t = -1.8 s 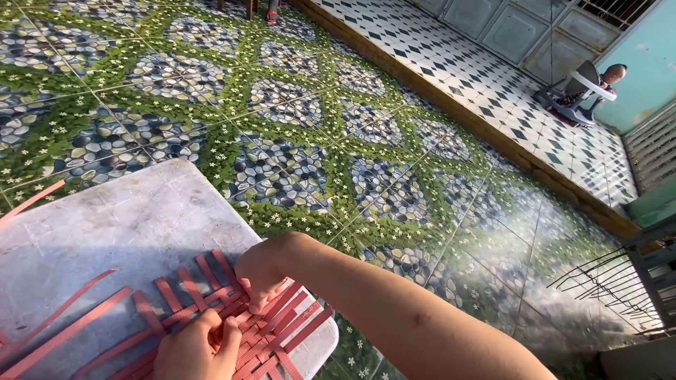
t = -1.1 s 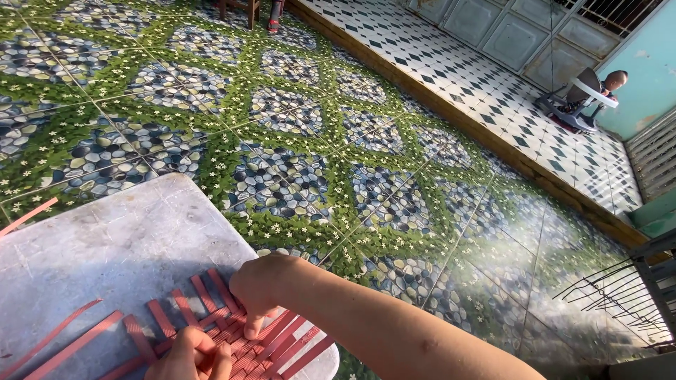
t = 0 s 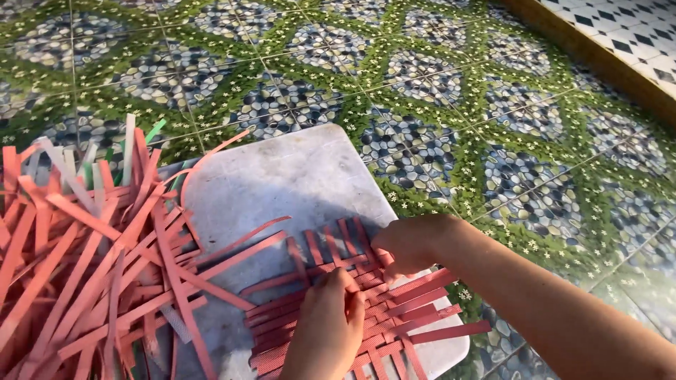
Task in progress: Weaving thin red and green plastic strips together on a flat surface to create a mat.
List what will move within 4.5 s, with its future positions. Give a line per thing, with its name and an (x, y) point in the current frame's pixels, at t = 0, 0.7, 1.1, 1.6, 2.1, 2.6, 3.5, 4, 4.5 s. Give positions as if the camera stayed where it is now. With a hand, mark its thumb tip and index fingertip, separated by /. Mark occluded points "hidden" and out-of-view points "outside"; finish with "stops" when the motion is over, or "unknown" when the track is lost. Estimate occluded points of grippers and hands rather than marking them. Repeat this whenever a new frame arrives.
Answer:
left hand: (357, 296)/(354, 303) (369, 286)/(376, 308) (382, 318)/(390, 275) (385, 315)/(386, 275) (388, 320)/(388, 313) (384, 317)/(387, 310) (390, 319)/(382, 280) (391, 320)/(382, 279) (386, 317)/(379, 293)
right hand: (387, 283)/(395, 263) (379, 266)/(394, 266) (330, 274)/(384, 293) (330, 286)/(372, 301) (327, 277)/(386, 294) (370, 230)/(364, 250) (406, 249)/(414, 259) (409, 259)/(419, 263) (374, 261)/(387, 268)

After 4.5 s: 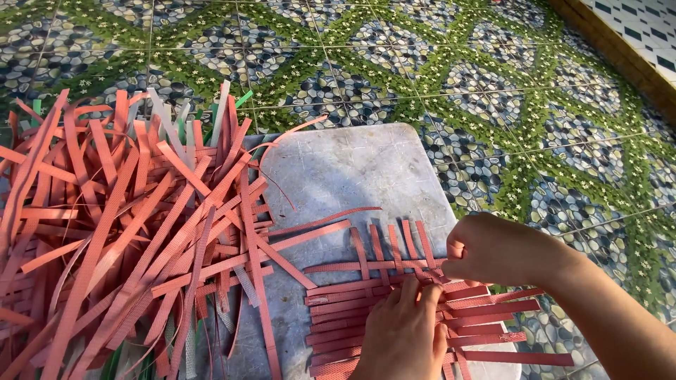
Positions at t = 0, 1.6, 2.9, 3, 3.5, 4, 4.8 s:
woven red strip mat: (420, 322) (448, 298) (424, 313) (426, 314) (421, 313) (424, 308) (420, 301)
red plastic strip: (391, 265) (393, 260) (387, 261) (387, 262) (384, 262) (381, 264) (377, 262)
left hand: (444, 326)/(438, 301) (446, 294)/(440, 294) (413, 274)/(411, 282) (416, 277)/(411, 285) (416, 276)/(410, 285) (420, 275)/(406, 286) (413, 277)/(396, 282)
right hand: (448, 268)/(458, 278) (438, 253)/(422, 236) (442, 271)/(455, 263) (442, 272)/(462, 263) (450, 268)/(436, 262) (443, 283)/(439, 259) (439, 281)/(447, 253)

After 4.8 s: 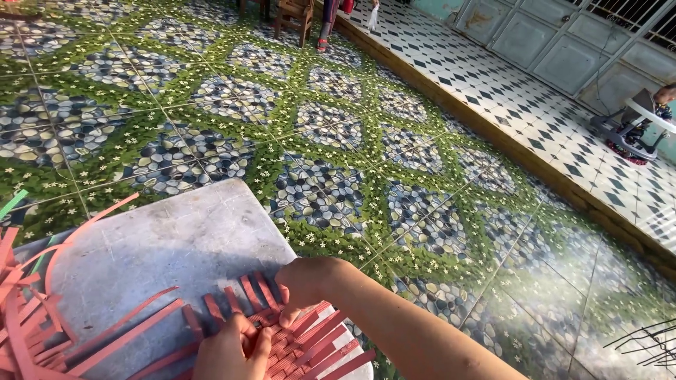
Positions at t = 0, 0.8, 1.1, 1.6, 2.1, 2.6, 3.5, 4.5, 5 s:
woven red strip mat: (277, 354) (279, 354) (279, 356) (279, 353) (279, 353) (278, 353) (276, 356) (279, 364) (248, 308)
right hand: (282, 329)/(293, 295) (280, 330)/(295, 300) (282, 330)/(296, 301) (281, 329)/(296, 301) (282, 329)/(296, 301) (282, 329)/(296, 300) (280, 329)/(296, 301) (285, 326)/(286, 295) (275, 292)/(280, 298)

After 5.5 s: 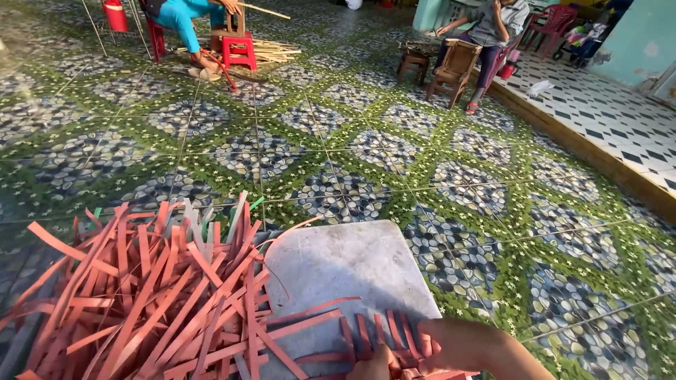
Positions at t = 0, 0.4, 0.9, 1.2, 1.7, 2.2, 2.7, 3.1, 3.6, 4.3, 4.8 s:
woven red strip mat: (407, 367) (411, 372) outside outside outside outside outside outside stops
red plastic strip: (368, 356) (371, 353) (377, 352) (377, 353) (383, 351) (383, 353) (383, 357) (384, 363) stops
left hand: (407, 369)/(388, 369) (406, 371)/(389, 367) (407, 377)/(399, 377) (399, 361)/(401, 371) outside/(429, 368) outside/(417, 378) outside/(374, 353) outside/(379, 359) outside/(408, 360) outside/(420, 367) outside/(420, 365)
right hand: (420, 370)/(432, 349) (425, 368)/(434, 346) (428, 363)/(434, 349) (404, 329)/(430, 358) (406, 313)/(406, 311) (438, 328)/(438, 329) (449, 347)/(440, 337) (449, 351)/(441, 351) (453, 345)/(456, 326) (418, 350)/(440, 357) (434, 359)/(440, 361)

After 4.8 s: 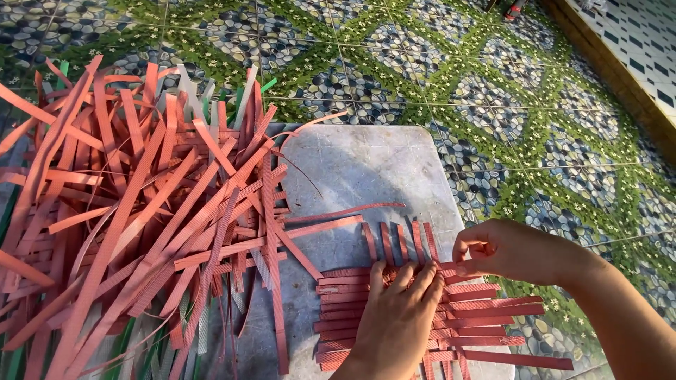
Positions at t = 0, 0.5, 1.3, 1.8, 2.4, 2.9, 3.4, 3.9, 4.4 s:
left hand: (432, 302)/(440, 275) (421, 307)/(433, 284) (420, 308)/(424, 281) (416, 302)/(425, 271) (419, 303)/(427, 258) stops
right hand: (458, 271)/(464, 273) (428, 270)/(442, 269) (462, 242)/(462, 245) (464, 260)/(478, 261) (473, 262)/(454, 259) (447, 267)/(443, 272) (450, 260)/(450, 262) (448, 263)/(454, 260) (439, 265)/(451, 259)

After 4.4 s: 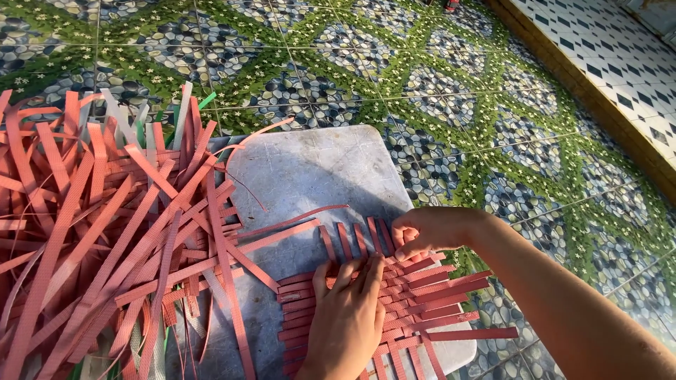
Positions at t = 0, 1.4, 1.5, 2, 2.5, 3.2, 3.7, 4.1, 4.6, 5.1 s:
left hand: (379, 300)/(380, 255) (377, 300)/(384, 257) (378, 300)/(385, 254) (372, 299)/(391, 249) (372, 297)/(380, 243) (377, 302)/(383, 267) (373, 302)/(380, 269) (371, 300)/(379, 269) (372, 294)/(388, 263) (361, 291)/(381, 267)
right hand: (396, 258)/(407, 251) (396, 258)/(406, 251) (398, 257)/(406, 253) (404, 260)/(405, 255) (398, 257)/(405, 256) (396, 261)/(406, 251) (400, 258)/(400, 248) (399, 260)/(404, 250) (398, 263)/(394, 246) (394, 256)/(401, 252)

